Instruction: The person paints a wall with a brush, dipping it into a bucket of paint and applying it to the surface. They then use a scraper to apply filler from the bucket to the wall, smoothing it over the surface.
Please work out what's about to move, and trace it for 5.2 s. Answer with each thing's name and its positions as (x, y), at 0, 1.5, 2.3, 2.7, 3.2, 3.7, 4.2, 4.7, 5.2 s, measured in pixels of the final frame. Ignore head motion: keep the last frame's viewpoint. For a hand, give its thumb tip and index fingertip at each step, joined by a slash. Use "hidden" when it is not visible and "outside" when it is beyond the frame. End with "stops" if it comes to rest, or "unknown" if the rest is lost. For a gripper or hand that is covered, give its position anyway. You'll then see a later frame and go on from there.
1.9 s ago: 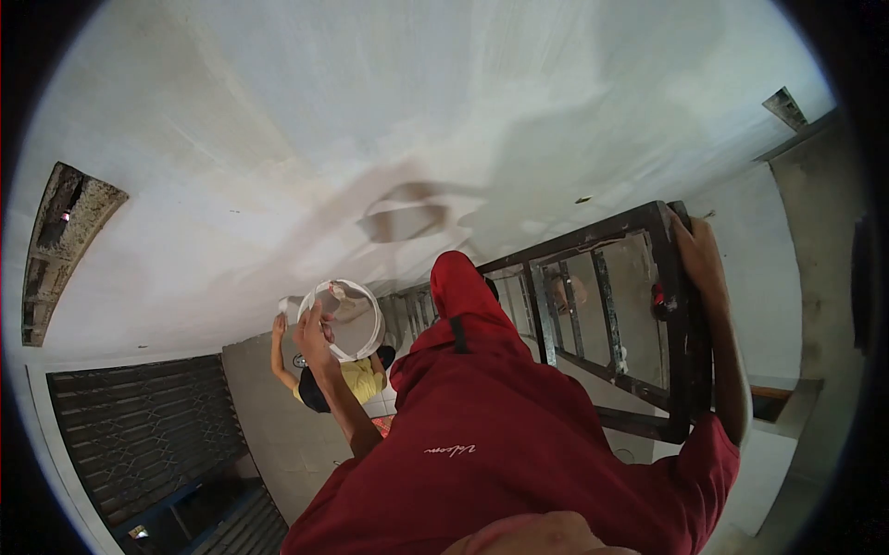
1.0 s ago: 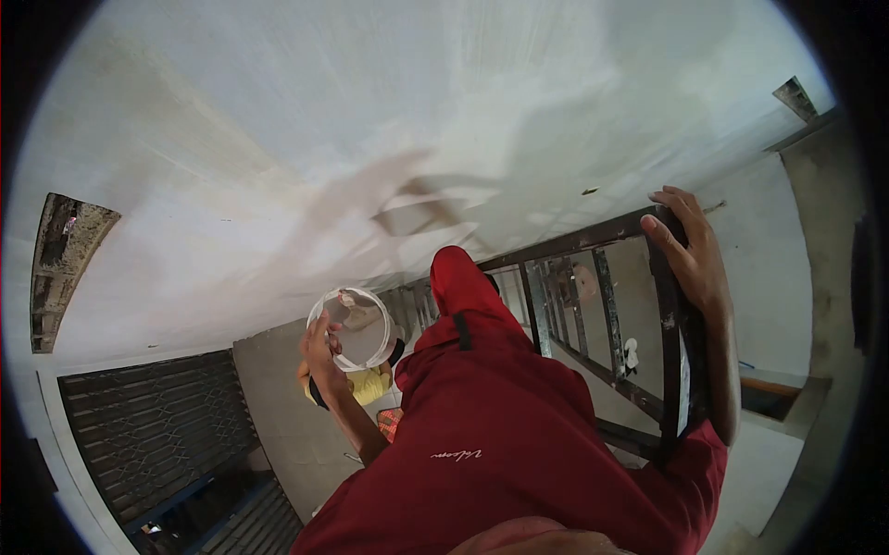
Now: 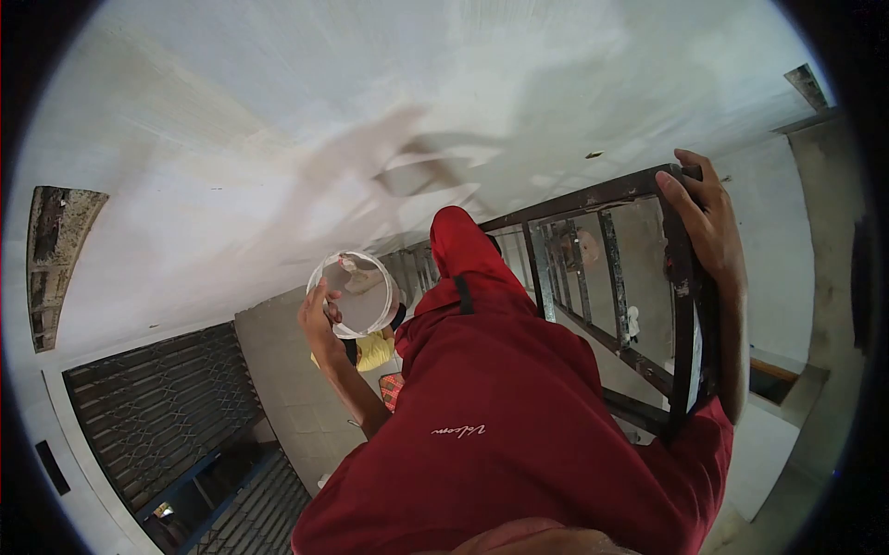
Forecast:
white plastic paint bucket: (353, 294) (373, 269) (363, 303) (370, 291) (367, 302) (368, 306) (383, 297) (402, 291) (419, 282)
wide paintbrush with red handle: (356, 277) (375, 246) (360, 283) (372, 271) (367, 284) (367, 289) (385, 274) (410, 272) (427, 264)
small flat white scraper: hidden (439, 144) (454, 118) (452, 113) (442, 108) (449, 105) (485, 122) (460, 151) hidden
left hand: (321, 282)/(325, 283) (322, 259)/(326, 257) (311, 290)/(314, 288) (318, 280)/(322, 275) (318, 284)/(322, 281) (314, 291)/(317, 288) (329, 281)/(341, 277) (359, 252)/(372, 257) (395, 237)/(399, 220)
right hand: (666, 177)/(666, 186) (446, 143)/(459, 141) (429, 132)/(445, 125) (428, 123)/(446, 116) (421, 118)/(439, 110) (423, 114)/(447, 104) (493, 131)/(484, 112) (474, 153)/(471, 147) (452, 202)/(459, 200)

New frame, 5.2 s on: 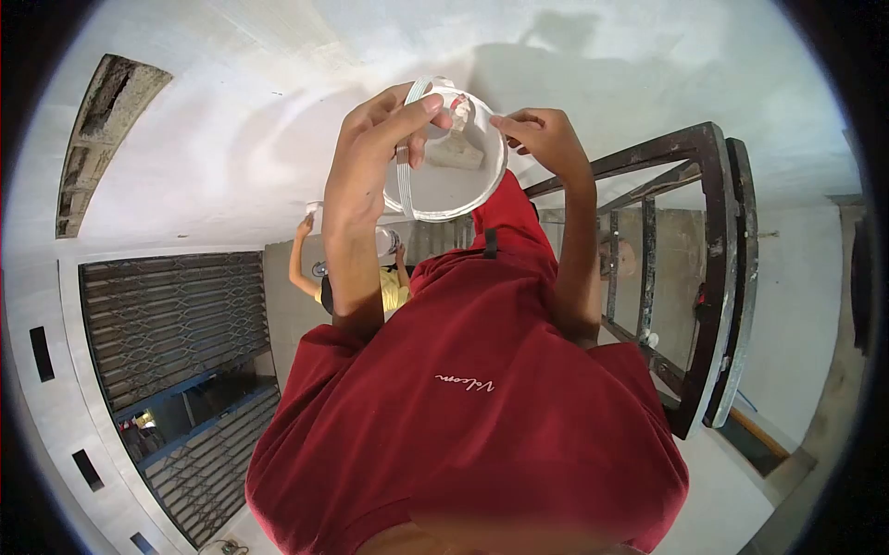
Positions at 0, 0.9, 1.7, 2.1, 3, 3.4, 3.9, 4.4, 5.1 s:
white plastic paint bucket: (444, 155) (471, 162) (390, 186) (362, 189) (411, 174) (408, 189) (387, 183) (368, 172) (373, 174)
wide paintbrush with red handle: (456, 139) (477, 139) (436, 156) (404, 156) (390, 136) (396, 183) (386, 173) (394, 150) (400, 151)
left hand: (429, 97)/(438, 99) (477, 93)/(485, 101) (388, 120)/(401, 114) (334, 140)/(347, 117) (370, 199)/(362, 183) (378, 223)/(362, 208) (378, 222)/(356, 219) (366, 215)/(346, 217) (367, 212)/(344, 217)
right hand: (495, 120)/(503, 127) (489, 136)/(501, 116) (433, 142)/(446, 126) (409, 136)/(414, 126) (392, 132)/(398, 127) (400, 171)/(401, 165) (395, 168)/(392, 159) (428, 145)/(421, 132) (432, 157)/(431, 144)

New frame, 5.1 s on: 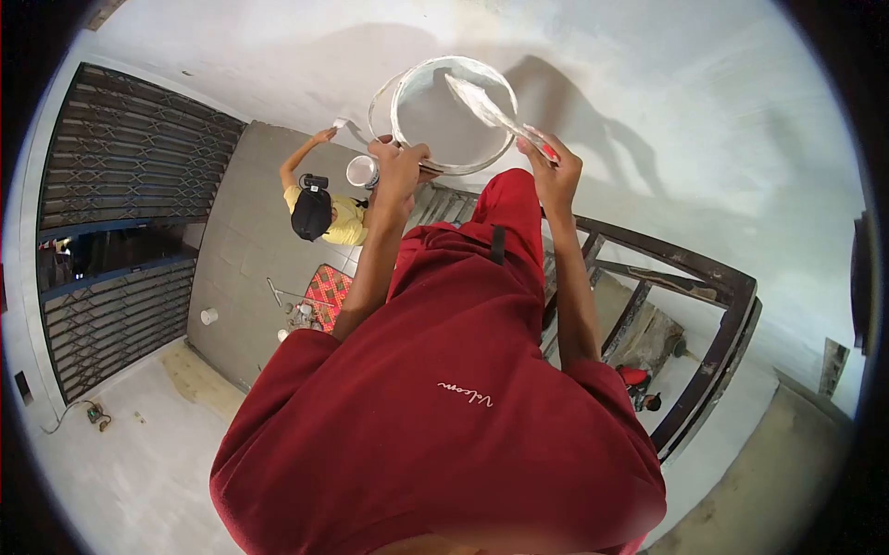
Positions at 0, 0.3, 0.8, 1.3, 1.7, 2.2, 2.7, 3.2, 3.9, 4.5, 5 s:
white plastic paint bucket: (453, 117) (457, 119) (458, 126) (453, 125) (458, 122) (462, 119) (465, 123) (450, 125) (454, 118) (498, 93) (495, 94)
wide paintbrush with red handle: (497, 115) (504, 127) (506, 140) (500, 139) (502, 136) (514, 135) (510, 140) (494, 143) (496, 141) (534, 125) (567, 109)
left hand: (426, 148)/(394, 137) (428, 150)/(395, 137) (431, 158)/(397, 142) (425, 156)/(410, 146) (426, 151)/(415, 138) (430, 147)/(413, 136) (437, 144)/(424, 133) (422, 146)/(394, 135) (423, 148)/(399, 135) (446, 103)/(428, 86) (455, 111)/(431, 97)
right hand: (524, 140)/(528, 128) (532, 144)/(533, 135) (533, 150)/(530, 146) (515, 173)/(519, 164) (515, 179)/(516, 173) (526, 177)/(527, 170) (517, 180)/(519, 174) (505, 184)/(507, 177) (508, 185)/(506, 178) (550, 147)/(560, 137) (606, 138)/(604, 131)

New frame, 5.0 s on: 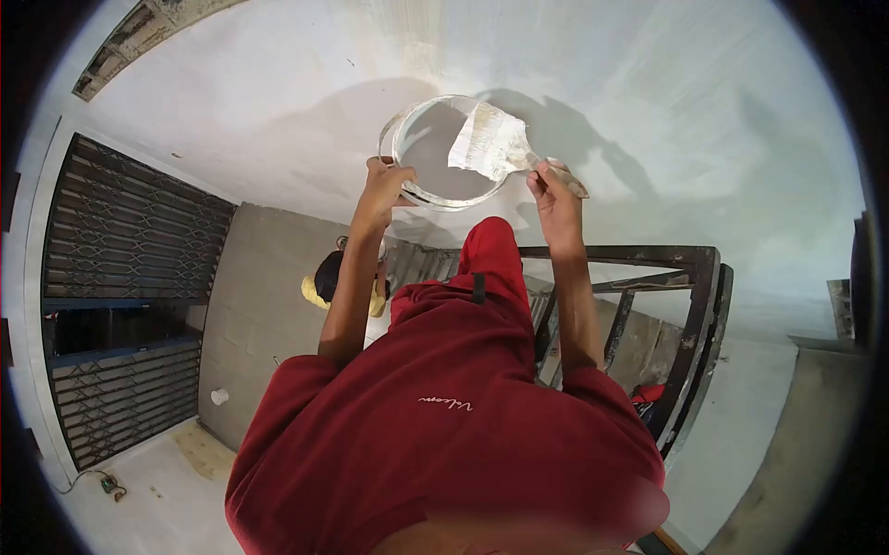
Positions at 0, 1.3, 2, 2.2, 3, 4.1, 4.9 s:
white plastic paint bucket: (447, 151) (472, 136) (477, 135) (477, 136) (460, 158) hidden (418, 170)
wide paintbrush with red handle: (508, 150) (524, 142) (532, 146) (535, 141) outside hidden (598, 6)
left hand: (415, 172)/(395, 164) (435, 146)/(413, 136) (440, 141)/(423, 133) (443, 144)/(423, 135) (427, 176)/(414, 167) unknown
right hand: (547, 166)/(544, 161) (547, 165)/(551, 160) (555, 169)/(558, 168) (549, 171)/(552, 167) (552, 15)/(556, 4) unknown

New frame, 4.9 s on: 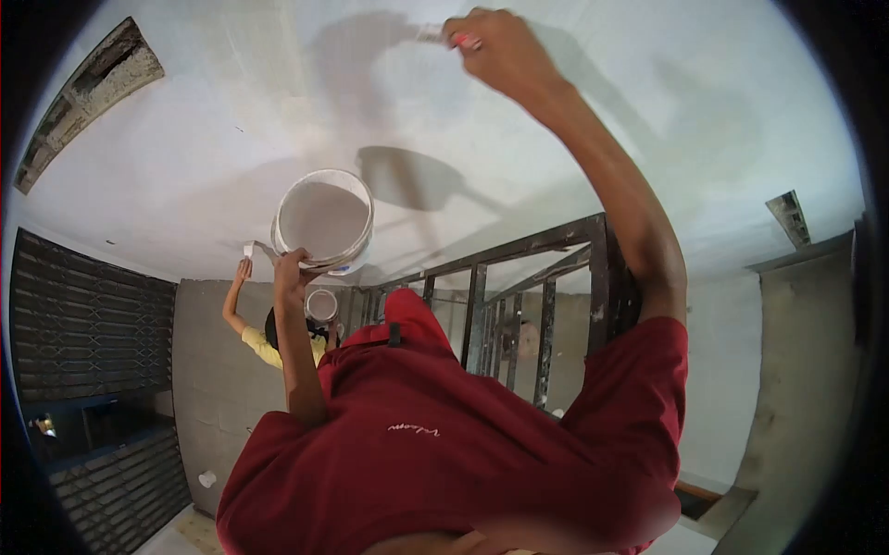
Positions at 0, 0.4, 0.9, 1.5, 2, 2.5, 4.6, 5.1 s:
white plastic paint bucket: (325, 222) (320, 224) (327, 233) (298, 284) (285, 296) (290, 287) hidden (295, 275)
wide paintbrush with red handle: (442, 35) (445, 53) (449, 76) outside (406, 91) hidden hidden (433, 80)
left hand: (304, 250)/(307, 251) (300, 256)/(298, 254) (304, 264)/(296, 256) (288, 306)/(286, 306) (273, 319)/(275, 317) (275, 311)/(280, 307) unknown
right hand: (466, 37)/(454, 38) outside (472, 95)/(464, 90) outside (426, 97)/(420, 96) outside unknown

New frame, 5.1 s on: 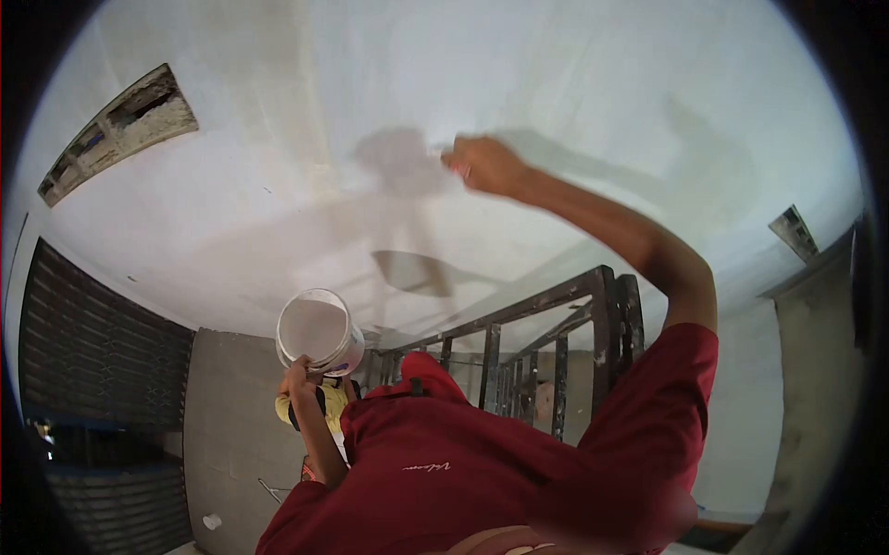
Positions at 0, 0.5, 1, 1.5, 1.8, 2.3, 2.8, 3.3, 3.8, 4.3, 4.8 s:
white plastic paint bucket: (318, 333) (321, 331) (323, 332) (321, 332) (328, 325) (330, 326) (333, 321) (328, 328) (329, 325) (333, 326) (337, 325)
wide paintbrush with red handle: (443, 154) (550, 46) (446, 172) (492, 102) (448, 185) (535, 54) (448, 52) (397, 106) (438, 50) outside outside
left hand: (305, 356)/(308, 353) (309, 355)/(310, 353) (311, 357)/(313, 356) (309, 354)/(306, 353) (315, 350)/(313, 345) (317, 348)/(312, 345) (319, 343)/(316, 337) (315, 349)/(313, 346) (318, 349)/(315, 344) stops
right hand: (461, 167)/(454, 168) (535, 20)/(521, 14) (463, 185)/(455, 186) (496, 101)/(489, 92) (447, 223)/(448, 218) (544, 56)/(535, 53) (445, 105)/(435, 93) (406, 107)/(402, 105) unknown

